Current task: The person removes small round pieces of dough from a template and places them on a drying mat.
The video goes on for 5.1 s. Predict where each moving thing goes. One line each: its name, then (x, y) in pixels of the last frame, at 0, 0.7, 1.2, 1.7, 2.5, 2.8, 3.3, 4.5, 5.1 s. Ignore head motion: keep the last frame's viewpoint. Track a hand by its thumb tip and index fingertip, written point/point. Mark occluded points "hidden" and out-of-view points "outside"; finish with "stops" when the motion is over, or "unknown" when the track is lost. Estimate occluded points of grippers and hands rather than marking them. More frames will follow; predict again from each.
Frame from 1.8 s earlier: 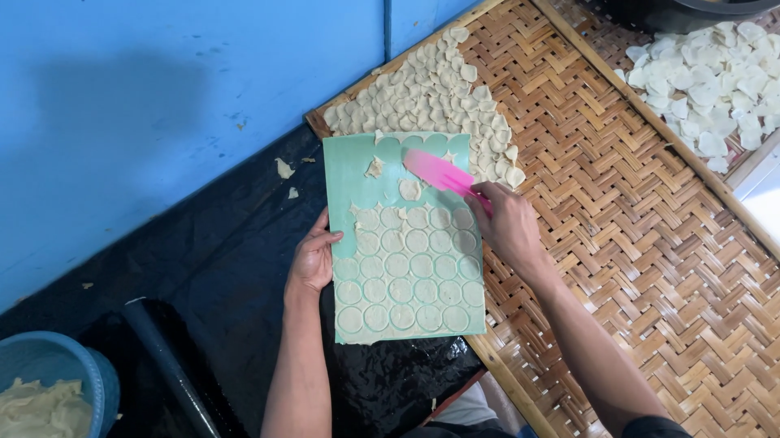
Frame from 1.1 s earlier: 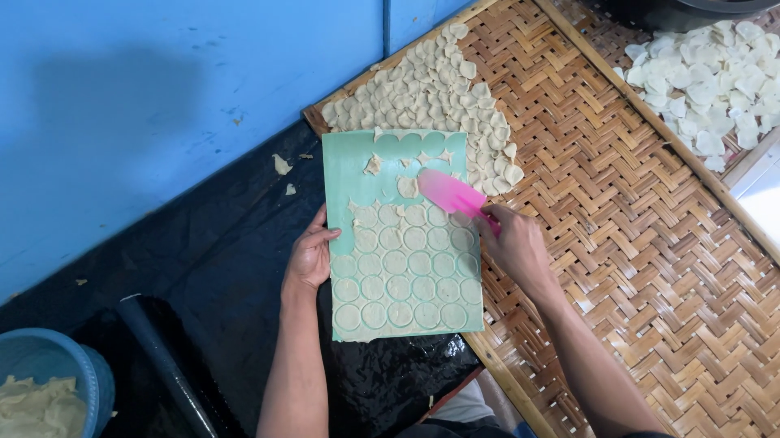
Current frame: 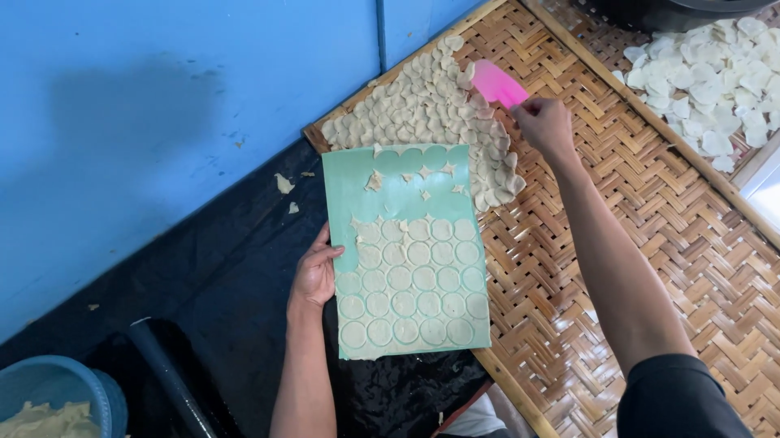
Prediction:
pink spatula: (501, 86) (514, 94) (456, 221) (463, 231) (468, 240) (461, 238) (454, 237) (480, 54) (490, 47)
round dough piece: (418, 230) (418, 230) (418, 230) (418, 230) (418, 230) (418, 230) (417, 230) (445, 38) (452, 43)
right hand: (516, 108)/(520, 113) (530, 117)/(537, 114) (479, 242)/(488, 235) (489, 252)/(498, 246) (493, 264)/(502, 256) (486, 259)/(492, 250) (485, 258)/(486, 254) (493, 76)/(492, 85) (510, 76)/(516, 70)

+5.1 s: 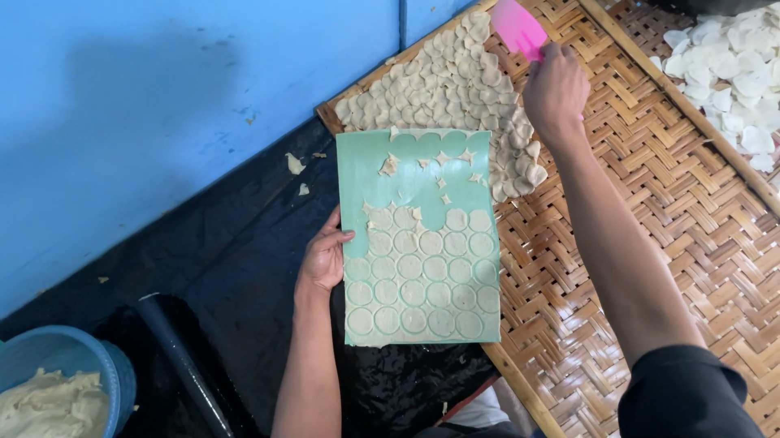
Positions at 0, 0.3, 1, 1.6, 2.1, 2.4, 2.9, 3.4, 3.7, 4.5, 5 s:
pink spatula: (520, 29) (443, 169) (400, 214) (406, 233) (402, 194) (403, 212) (402, 223) (415, 190) (425, 214) (429, 183) (466, 178)
ragged dough scrap: (389, 164) (389, 164) (389, 164) (389, 164) (389, 164) (389, 164) (389, 164) (389, 164) (389, 164) (390, 171) (420, 164)
right hand: (539, 61)/(546, 55) (478, 190)/(478, 180) (435, 231)/(433, 218) (443, 247)/(443, 236) (435, 215)/(436, 206) (439, 229)/(439, 217) (442, 233)/(437, 222) (449, 213)/(447, 202) (461, 231)/(459, 221) (458, 208)/(461, 196) (488, 207)/(493, 197)

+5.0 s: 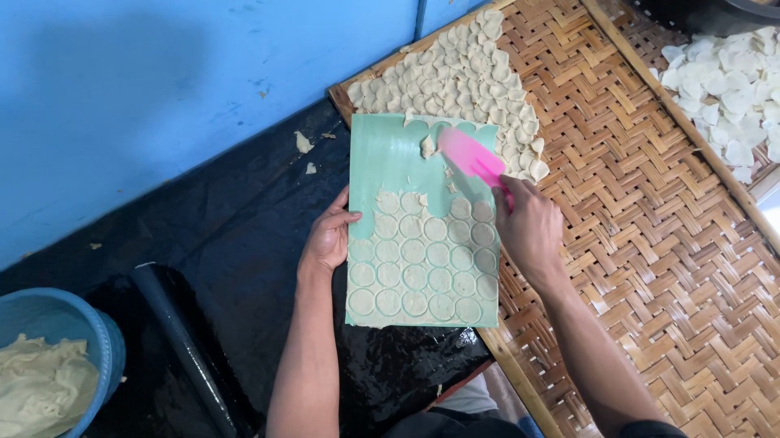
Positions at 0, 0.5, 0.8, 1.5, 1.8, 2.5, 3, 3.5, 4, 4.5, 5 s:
pink spatula: (475, 159) (441, 205) (438, 208) (442, 182) (538, 81) (528, 46) (495, 142) (464, 210) (465, 209) (466, 205) (485, 181)
round dough piece: (388, 201) (388, 201) (388, 201) (404, 166) (509, 56) (498, 33) hidden hidden hidden hidden hidden
right hand: (495, 189)/(500, 180) (467, 231)/(472, 220) (463, 230)/(468, 221) (471, 216)/(465, 211) (549, 112)/(555, 111) (542, 70)/(548, 69) (523, 170)/(528, 166) (493, 237)/(500, 229) (494, 236)/(496, 228) (493, 233)/(499, 227) (503, 215)/(510, 211)

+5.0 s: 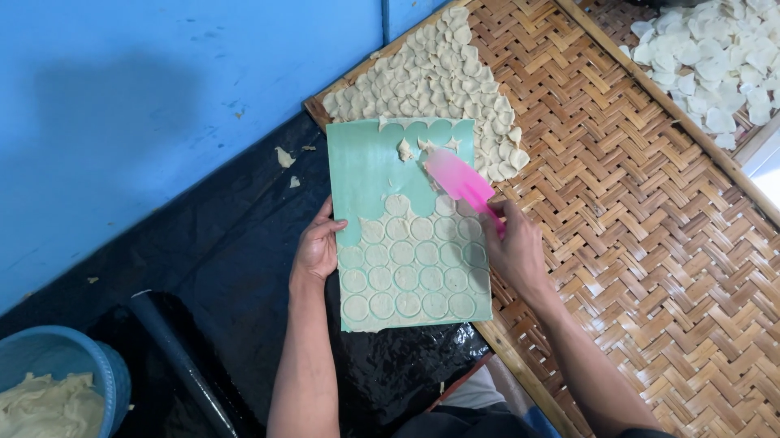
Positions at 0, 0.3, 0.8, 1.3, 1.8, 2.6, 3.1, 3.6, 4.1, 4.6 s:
pink spatula: (463, 183) (476, 187) (453, 203) (442, 216) (474, 172) (438, 208) (489, 115) (499, 42) (507, 45) (507, 191)
round dough piece: (397, 206) (397, 206) (397, 206) (397, 206) (397, 206) (396, 204) (450, 102) (465, 25) (470, 41) hidden
right hand: (483, 215)/(490, 209) (497, 217)/(503, 214) (477, 227)/(487, 224) (470, 239)/(481, 235) (496, 207)/(506, 205) (465, 229)/(476, 225) (511, 149)/(512, 156) (511, 67)/(518, 70) (530, 83)/(532, 62) (531, 219)/(541, 213)

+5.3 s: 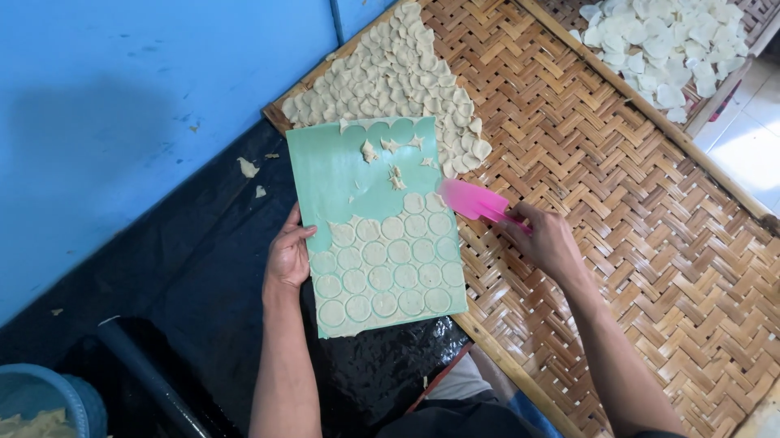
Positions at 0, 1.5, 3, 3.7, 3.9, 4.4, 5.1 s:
pink spatula: (479, 203) (464, 62) (451, 199) (453, 187) (461, 188) (463, 197) (479, 202)
round dough piece: (436, 202) (434, 48) hidden hidden hidden hidden hidden
round dough piece: (414, 203) (414, 203) (417, 202) (420, 180) (424, 186) (421, 187) (424, 192)
right hand: (504, 225)/(510, 219) (478, 85)/(482, 92) (478, 213)/(486, 209) (485, 203)/(489, 214) (485, 210)/(492, 210) (496, 217)/(502, 211) (512, 224)/(516, 215)

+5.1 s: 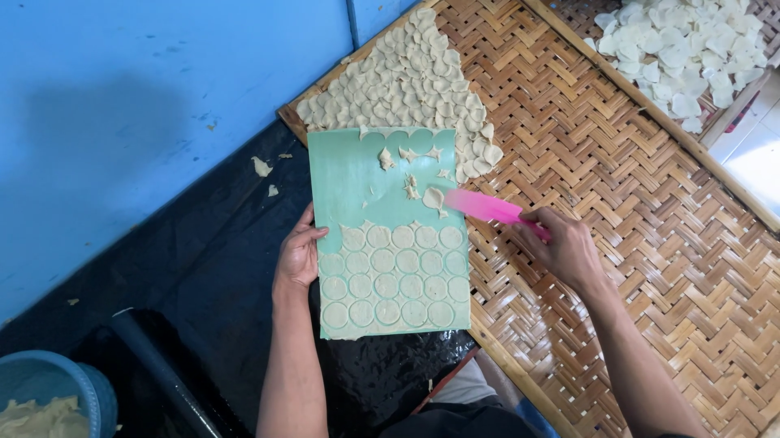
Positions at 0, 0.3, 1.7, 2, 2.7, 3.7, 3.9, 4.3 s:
pink spatula: (487, 208) (487, 200) (483, 62) (479, 46) (474, 88) (496, 227) (490, 230) (492, 219)
round dough piece: (433, 197) (433, 197) (453, 46) (450, 33) hidden hidden hidden hidden
round dough piece: (451, 237) (451, 237) (451, 237) (451, 237) (451, 237) (451, 237) (453, 233) (454, 217)
right hand: (520, 231)/(524, 222) (516, 224)/(523, 216) (500, 88)/(503, 94) (492, 67)/(500, 75) (500, 117)/(504, 117) (527, 241)/(534, 231) (526, 244)/(532, 240) (527, 235)/(529, 242)

